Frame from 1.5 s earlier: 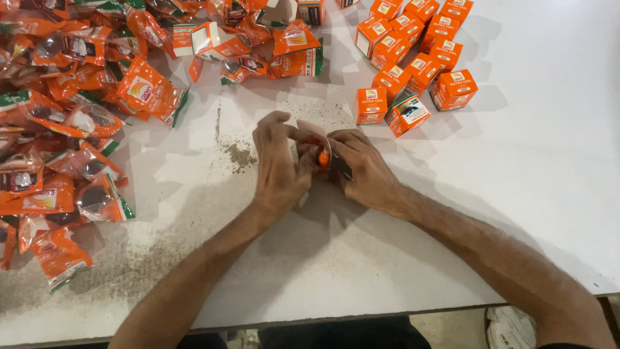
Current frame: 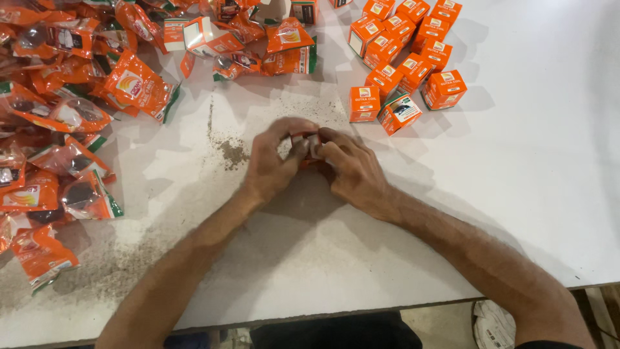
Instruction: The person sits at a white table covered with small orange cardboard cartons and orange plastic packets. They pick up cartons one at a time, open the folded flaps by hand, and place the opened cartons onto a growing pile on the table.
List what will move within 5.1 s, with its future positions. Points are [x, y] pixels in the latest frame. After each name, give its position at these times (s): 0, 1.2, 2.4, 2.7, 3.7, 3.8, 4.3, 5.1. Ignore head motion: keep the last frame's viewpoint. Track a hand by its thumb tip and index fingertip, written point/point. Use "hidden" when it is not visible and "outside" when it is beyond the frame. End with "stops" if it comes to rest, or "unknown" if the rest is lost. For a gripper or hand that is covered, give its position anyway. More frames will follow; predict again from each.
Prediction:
small orange carton: [308, 150] [359, 103] [382, 100] stops
small orange carton: [200, 34] [200, 34] [313, 156] [312, 157] [319, 166] [317, 165] [304, 167] [301, 169]
orange plastic packet: hidden hidden [253, 110] [259, 144] [311, 164] [308, 162] [303, 165] hidden
left hand: [306, 147]/[309, 128] [274, 119]/[265, 97] [248, 117]/[245, 98] [257, 156]/[257, 127] [306, 164]/[307, 151] [295, 162]/[298, 142] [299, 160]/[294, 161] [291, 157]/[298, 156]
right hand: [320, 168]/[322, 151] [342, 119]/[363, 81] [310, 179]/[309, 135] [314, 183]/[313, 149] [319, 190]/[310, 146] [320, 190]/[309, 146] [314, 186]/[307, 149] [331, 182]/[307, 153]

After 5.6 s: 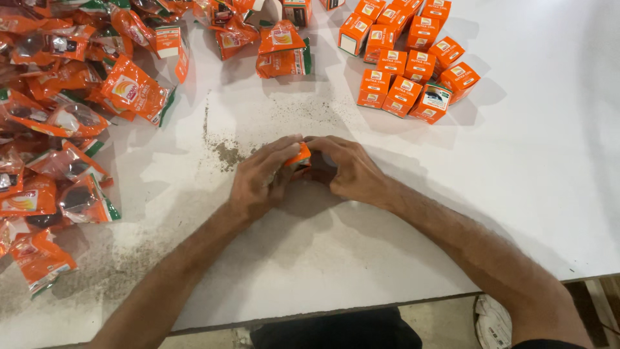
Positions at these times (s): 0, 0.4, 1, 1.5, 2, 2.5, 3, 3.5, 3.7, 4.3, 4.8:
small orange carton: [302, 158] [307, 156] [354, 95] [405, 65] stops
small orange carton: [263, 9] [263, 9] [263, 9] outside [362, 82] [336, 112] [329, 154] [322, 151] [311, 150] [298, 144] [302, 150]
orange plastic packet: [283, 63] [283, 63] [283, 63] [283, 63] [283, 63] [300, 112] [308, 160] [317, 150] [306, 149] [295, 144] hidden
left hand: [299, 167]/[300, 147] [301, 171]/[298, 162] [292, 160]/[287, 138] outside [363, 73]/[345, 66] [282, 131]/[306, 93] [299, 168]/[310, 165] [309, 158]/[310, 142] [306, 147]/[278, 120] [293, 157]/[300, 134] [294, 145]/[300, 130]
right hand: [315, 175]/[310, 149] [314, 175]/[319, 138] [347, 111]/[356, 74] [345, 113]/[346, 76] [341, 121]/[371, 62] [335, 138]/[336, 96] [321, 176]/[313, 142] [318, 174]/[306, 137] [318, 174]/[309, 130] [320, 178]/[305, 132] [312, 171]/[312, 148]

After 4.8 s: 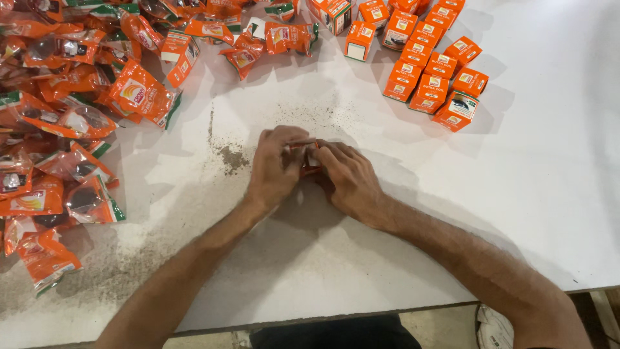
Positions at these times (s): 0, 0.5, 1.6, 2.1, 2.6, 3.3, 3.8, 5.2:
small orange carton: [306, 157] [313, 158] [370, 34] [382, 33] stops
small orange carton: [332, 13] [332, 13] [332, 13] [312, 30] [341, 132] [335, 151] [341, 168] [314, 161]
orange plastic packet: [290, 38] [290, 38] [290, 38] [290, 38] [291, 54] [330, 175] [328, 168] [312, 162]
left hand: [298, 151]/[304, 137] [308, 170]/[307, 155] [312, 173]/[307, 146] [318, 179]/[306, 149] [302, 71]/[304, 38] [322, 174]/[325, 174] [320, 177]/[325, 154] [301, 152]/[317, 150]
right hand: [316, 178]/[316, 155] [322, 178]/[327, 149] [354, 39]/outside [307, 43]/[302, 2] [338, 155]/[336, 119] [359, 138]/[334, 136] [327, 190]/[322, 148] [335, 181]/[321, 148]

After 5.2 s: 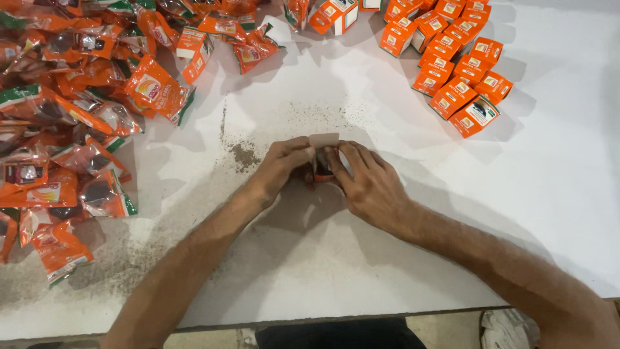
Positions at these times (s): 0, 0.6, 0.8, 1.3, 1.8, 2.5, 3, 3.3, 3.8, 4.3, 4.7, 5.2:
small orange carton: [325, 162] [332, 164] [334, 162] [342, 146] [436, 83] stops
small orange carton: hidden [338, 30] [338, 30] [338, 30] [348, 24] [360, 118] [334, 154] [334, 156] [344, 158] [333, 151] [321, 152] [323, 157]
orange plastic packet: [255, 50] [255, 50] [255, 50] [255, 50] [255, 50] [255, 50] [260, 69] [289, 127] [334, 155] [325, 150] [316, 151] hidden
left hand: [313, 152]/[328, 151] [330, 184]/[333, 157] [323, 172]/[329, 158] [327, 182]/[335, 158] [350, 43]/outside [345, 132]/[352, 92] [284, 67]/[281, 44] [295, 141]/[288, 113] [332, 172]/[331, 146] [321, 154]/[310, 122] [322, 152]/[319, 142] [318, 148]/[318, 147]
right hand: [345, 183]/[333, 149] [341, 180]/[348, 153] [339, 180]/[346, 153] [338, 165]/[342, 114] [371, 121]/[377, 86] [349, 142]/[368, 94] [328, 174]/[330, 137] [331, 181]/[333, 142] [334, 176]/[335, 146] [331, 179]/[334, 139] [330, 178]/[323, 145] [336, 177]/[328, 149]

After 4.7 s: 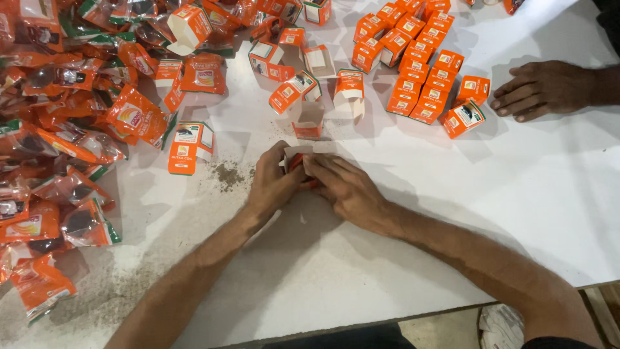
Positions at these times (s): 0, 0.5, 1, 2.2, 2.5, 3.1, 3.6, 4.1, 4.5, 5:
small orange carton: [304, 168] [309, 172] [323, 171] [373, 107] stops
small orange carton: hidden hidden hidden [279, 130] [312, 171] [308, 191] [334, 190] [316, 181] [304, 178] [301, 173]
orange plastic packet: [139, 116] [139, 116] [139, 116] [139, 116] [139, 116] [162, 127] [315, 194] [308, 180] [305, 178] hidden
small orange carton: [190, 146] [190, 146] [190, 146] [190, 146] [190, 146] [218, 156] [207, 148] stops
left hand: [305, 167]/[302, 158] [302, 164]/[301, 163] [303, 181]/[308, 166] [275, 147]/[268, 117] [283, 177]/[297, 151] [199, 131]/[189, 96] [306, 206]/[306, 204] [309, 191]/[311, 171] [306, 173]/[296, 171] [286, 172]/[301, 165]
right hand: [315, 192]/[305, 161] [320, 190]/[310, 164] [325, 189]/[326, 165] [317, 181]/[310, 152] [323, 195]/[316, 152] [309, 210]/[303, 173] [318, 203]/[320, 172] [324, 199]/[322, 163] [314, 201]/[321, 161] [320, 198]/[308, 170]

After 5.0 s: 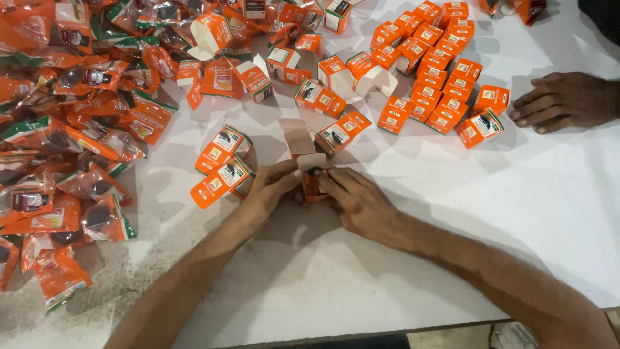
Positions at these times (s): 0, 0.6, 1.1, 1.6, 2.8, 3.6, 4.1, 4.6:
small orange carton: [314, 178] [327, 183] [327, 184] [391, 132] [400, 126] stops
small orange carton: [298, 139] [298, 139] [298, 139] [297, 133] [322, 186] [329, 198] [328, 197] [313, 190]
orange plastic packet: [222, 78] [222, 78] [222, 78] [222, 78] [248, 86] [310, 185] [319, 200] [311, 190]
small orange carton: [223, 180] [223, 180] [223, 180] [231, 186] [162, 173] stops
left hand: [299, 176]/[314, 170] [313, 200]/[319, 178] [316, 204]/[321, 192] [302, 166]/[301, 129] [259, 93]/[252, 71] [308, 206]/[315, 193] [317, 206]/[317, 182] [308, 188]/[295, 162]
right hand: [332, 204]/[321, 176] [339, 199]/[333, 175] [330, 204]/[328, 162] [374, 156]/[375, 131] [321, 209]/[319, 173] [324, 214]/[316, 179] stops

